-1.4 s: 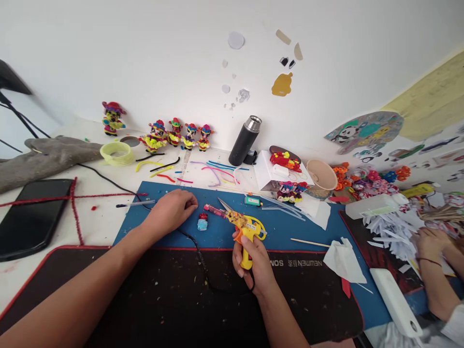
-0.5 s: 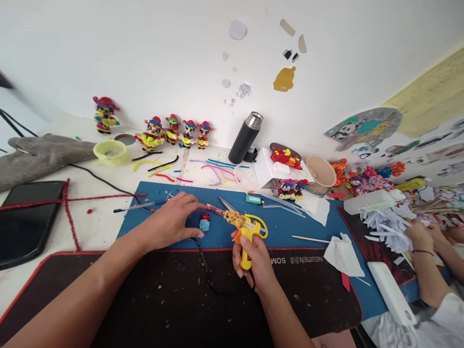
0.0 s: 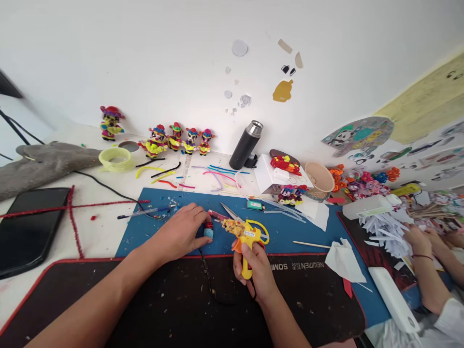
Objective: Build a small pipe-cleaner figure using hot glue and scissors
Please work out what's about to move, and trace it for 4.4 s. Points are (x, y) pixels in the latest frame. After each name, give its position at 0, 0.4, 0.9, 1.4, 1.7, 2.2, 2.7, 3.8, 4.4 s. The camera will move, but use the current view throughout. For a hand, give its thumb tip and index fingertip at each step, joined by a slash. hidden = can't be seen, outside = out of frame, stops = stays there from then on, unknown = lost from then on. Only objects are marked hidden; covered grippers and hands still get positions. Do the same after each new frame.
yellow hot glue gun: (246, 235) (243, 238) (244, 243) (240, 244) stops
right hand: (243, 240)/(233, 246) (239, 244)/(230, 249) (237, 248)/(230, 258) (230, 250)/(234, 272) (229, 250)/(234, 274) (227, 250)/(233, 272) (228, 250)/(234, 272) (231, 253)/(235, 277) (228, 250)/(233, 273)

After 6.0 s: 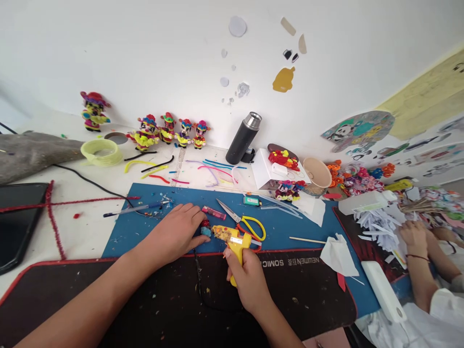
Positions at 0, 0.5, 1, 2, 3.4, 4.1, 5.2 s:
yellow hot glue gun: (236, 241) (235, 243) (233, 242) (234, 243) (248, 220) (248, 222) (254, 218)
left hand: (207, 235)/(204, 223) (205, 235)/(204, 223) (205, 235)/(203, 223) (205, 236)/(203, 223) (192, 207)/(193, 209) (196, 207)/(197, 211) (195, 208)/(194, 212)
right hand: (224, 246)/(228, 266) (223, 248)/(227, 265) (221, 249)/(227, 266) (223, 248)/(226, 264) (243, 222)/(233, 228) (240, 226)/(229, 231) (251, 225)/(242, 235)

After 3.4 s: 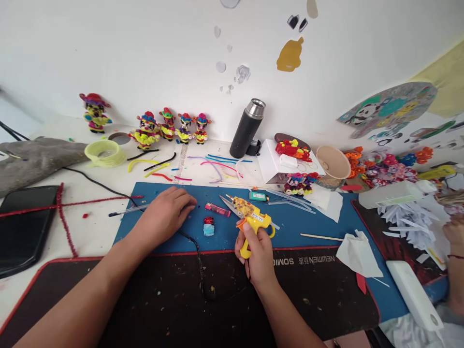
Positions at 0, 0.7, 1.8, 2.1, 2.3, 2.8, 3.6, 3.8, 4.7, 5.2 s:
yellow hot glue gun: (252, 217) (255, 216) (262, 221) (256, 216) (247, 219) (232, 226) (227, 218) stops
left hand: (194, 204)/(195, 206) (198, 204)/(200, 208) (197, 205)/(197, 209) (194, 202)/(194, 207) (196, 201)/(195, 206) (200, 205)/(199, 209) (208, 214)/(206, 221) (208, 215)/(207, 223) (211, 220)/(211, 225) (211, 221)/(211, 227)
right hand: (246, 220)/(237, 225) (243, 224)/(233, 228) (254, 224)/(246, 233) (247, 220)/(250, 217) (242, 222)/(246, 213) (249, 223)/(245, 220) (216, 222)/(214, 222) (214, 222)/(212, 224) (219, 222)/(218, 226) (217, 223)/(217, 227)

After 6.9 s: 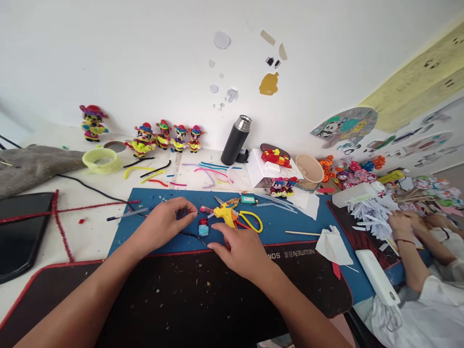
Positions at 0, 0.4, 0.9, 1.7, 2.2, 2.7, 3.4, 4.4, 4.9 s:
small blue and red pipe-cleaner figure: (204, 228) (204, 228) (203, 228) (204, 225) (203, 226) (197, 215) (195, 209) (197, 201) (196, 204)
left hand: (197, 212)/(196, 216) (200, 215)/(198, 220) (201, 220)/(201, 225) (201, 217)/(200, 223) (207, 217)/(202, 221) (199, 204)/(197, 209) (193, 201)/(193, 203) (192, 203)/(189, 208) (193, 204)/(189, 210)
right hand: (210, 243)/(212, 227) (207, 245)/(208, 238) (211, 243)/(214, 237) (207, 231)/(211, 231) (206, 232)/(208, 234) (216, 223)/(214, 228) (197, 210)/(198, 215) (200, 204)/(202, 210) (198, 208)/(198, 213)

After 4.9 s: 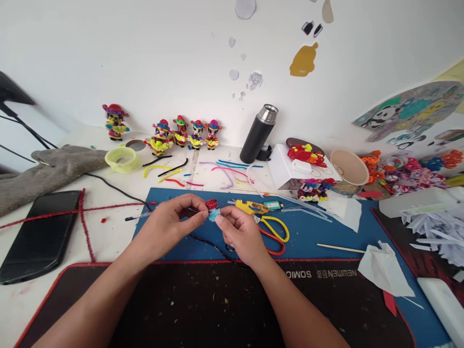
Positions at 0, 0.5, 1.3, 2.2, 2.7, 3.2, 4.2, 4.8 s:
small blue and red pipe-cleaner figure: (213, 211) (212, 212) (212, 214) (213, 213) (213, 215) (214, 214) (217, 218) (217, 219)
left hand: (210, 210)/(206, 216) (210, 211)/(205, 217) (210, 213)/(204, 218) (215, 213)/(206, 215) (215, 212)/(205, 217) (215, 213)/(208, 214) (223, 229)/(224, 204) (220, 228)/(224, 206)
right hand: (216, 215)/(216, 219) (214, 218)/(215, 220) (212, 219)/(214, 222) (214, 219)/(216, 222) (212, 221)/(215, 224) (213, 221)/(215, 223) (227, 217)/(224, 222) (225, 219)/(224, 222)

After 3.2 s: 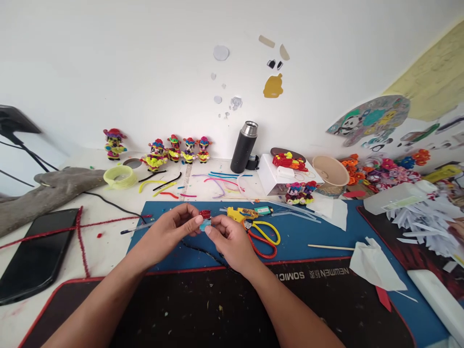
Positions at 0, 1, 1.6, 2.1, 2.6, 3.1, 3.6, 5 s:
left hand: (205, 218)/(199, 220) (213, 233)/(214, 210) (211, 233)/(214, 212) (210, 233)/(215, 214) (210, 231)/(213, 210) (210, 232)/(214, 212) (214, 230)/(211, 207) (215, 224)/(215, 210)
right hand: (204, 226)/(207, 229) (216, 220)/(214, 227) (214, 222)/(214, 227) (213, 223)/(214, 226) (214, 222)/(214, 227) (214, 222)/(215, 228) (213, 224)/(214, 226) (210, 228)/(214, 226)

